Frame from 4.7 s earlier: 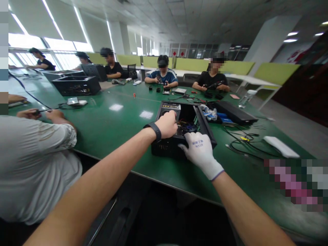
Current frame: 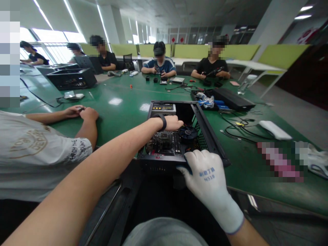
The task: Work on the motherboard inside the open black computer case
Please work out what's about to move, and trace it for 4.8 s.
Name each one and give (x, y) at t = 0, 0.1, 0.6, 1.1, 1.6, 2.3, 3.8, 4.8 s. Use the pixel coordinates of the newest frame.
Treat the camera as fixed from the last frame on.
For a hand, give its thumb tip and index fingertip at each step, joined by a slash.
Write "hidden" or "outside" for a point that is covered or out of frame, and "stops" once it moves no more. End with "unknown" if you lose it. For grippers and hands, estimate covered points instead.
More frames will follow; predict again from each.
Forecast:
open black computer case: (180, 137) (179, 134) (173, 103) (170, 96) (172, 98) (179, 132) (183, 139) (183, 139)
left hand: (182, 123)/(175, 125) (182, 112)/(177, 118) (163, 112)/(163, 119) (157, 124)/(157, 128) (156, 125)/(156, 123) (173, 130)/(171, 122) (166, 142)/(167, 134) (167, 143)/(165, 134)
right hand: (182, 165)/(188, 162) (180, 155)/(187, 151) (173, 110)/(178, 105) (173, 100)/(175, 95) (171, 104)/(175, 99) (178, 154)/(184, 150) (181, 171)/(186, 167) (182, 170)/(186, 165)

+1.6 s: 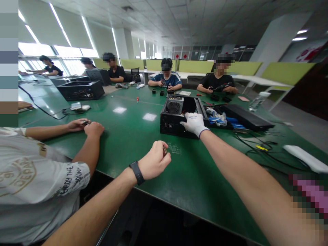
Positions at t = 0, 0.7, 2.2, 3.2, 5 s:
open black computer case: (182, 116) (199, 167) (206, 178) stops
left hand: (169, 154)/(168, 150) (189, 158)/(185, 147) (178, 170)/(177, 158) (179, 172)/(176, 159) (196, 152)/(187, 151)
right hand: (182, 122)/(186, 117) (199, 198)/(208, 193) (208, 230)/(215, 226) (208, 230)/(216, 223) (209, 229)/(218, 229)

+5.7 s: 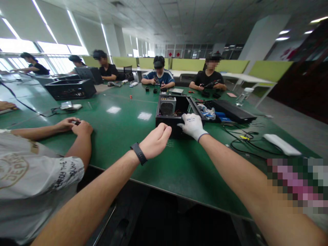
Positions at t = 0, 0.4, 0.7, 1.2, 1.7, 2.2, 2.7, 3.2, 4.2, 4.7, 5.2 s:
open black computer case: (177, 116) (175, 106) (174, 106) (176, 113) (185, 144) (191, 162) (192, 161) (193, 160) (193, 161) (193, 161) (188, 157)
small metal screwdriver bit: hidden hidden (160, 146) (160, 131) hidden hidden hidden hidden hidden hidden hidden
left hand: (171, 127)/(171, 134) (163, 140)/(163, 146) (163, 147)/(164, 147) (167, 131)/(167, 125) (177, 140)/(175, 131) (166, 159)/(169, 149) (167, 160)/(169, 149) (167, 160)/(170, 148) (167, 160)/(169, 149) (167, 159)/(169, 151) (185, 136)/(180, 138)
right hand: (179, 124)/(184, 119) (177, 111)/(180, 107) (177, 110)/(180, 106) (176, 120)/(181, 116) (185, 167)/(191, 161) (192, 201)/(199, 197) (192, 201)/(199, 197) (192, 201)/(198, 196) (192, 201)/(199, 196) (192, 202)/(199, 197) (190, 189)/(198, 186)

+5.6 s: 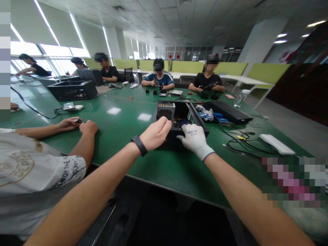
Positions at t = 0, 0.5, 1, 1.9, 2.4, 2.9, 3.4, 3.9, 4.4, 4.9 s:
open black computer case: (179, 125) (175, 109) (173, 106) (182, 135) (187, 155) (189, 156) stops
left hand: (171, 122)/(169, 129) (162, 140)/(161, 142) (161, 146)/(162, 148) (174, 132)/(174, 125) (171, 152)/(173, 147) (166, 157)/(169, 149) (166, 156)/(169, 147) stops
right hand: (178, 135)/(184, 131) (177, 114)/(180, 110) (175, 111)/(178, 107) (181, 153)/(186, 148) (188, 187)/(195, 183) (188, 191)/(196, 187) stops

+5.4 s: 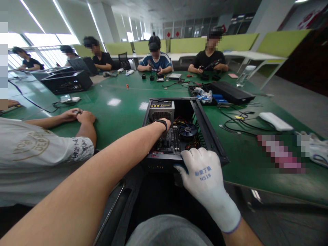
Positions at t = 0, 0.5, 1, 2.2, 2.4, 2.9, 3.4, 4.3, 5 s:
open black computer case: (181, 135) (180, 135) (180, 135) (171, 93) (170, 92) (170, 98) (175, 119) (182, 136) (182, 137)
small metal screwdriver bit: hidden hidden hidden hidden (154, 131) (152, 115) hidden hidden hidden
right hand: (180, 164)/(185, 160) (180, 164)/(185, 160) (179, 164)/(185, 159) (172, 96)/(176, 92) (171, 95)/(175, 90) (169, 102)/(175, 99) (174, 135)/(181, 129) (179, 166)/(187, 162) (179, 166)/(187, 163)

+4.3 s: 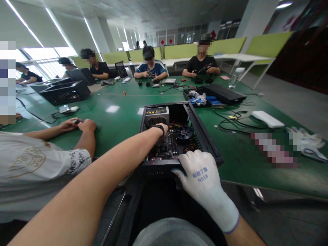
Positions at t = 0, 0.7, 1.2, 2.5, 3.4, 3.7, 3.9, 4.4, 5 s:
open black computer case: (177, 139) (176, 140) (176, 139) (176, 138) (175, 139) (176, 138) (175, 138) (176, 138) (170, 110)
right hand: (176, 168)/(183, 164) (176, 168)/(183, 164) (176, 168)/(183, 164) (176, 168)/(183, 164) (176, 168)/(183, 163) (176, 168)/(183, 163) (176, 168)/(183, 163) (177, 167)/(183, 163) (169, 119)/(175, 114)

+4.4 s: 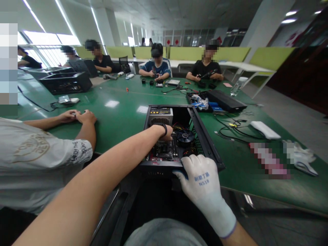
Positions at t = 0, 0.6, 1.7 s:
open black computer case: (179, 141) (174, 112) (173, 109)
left hand: (170, 140)/(167, 136) (167, 105)/(166, 108) (163, 109)/(162, 105)
right hand: (178, 170)/(185, 166) (172, 120)/(178, 117) (171, 117)/(176, 114)

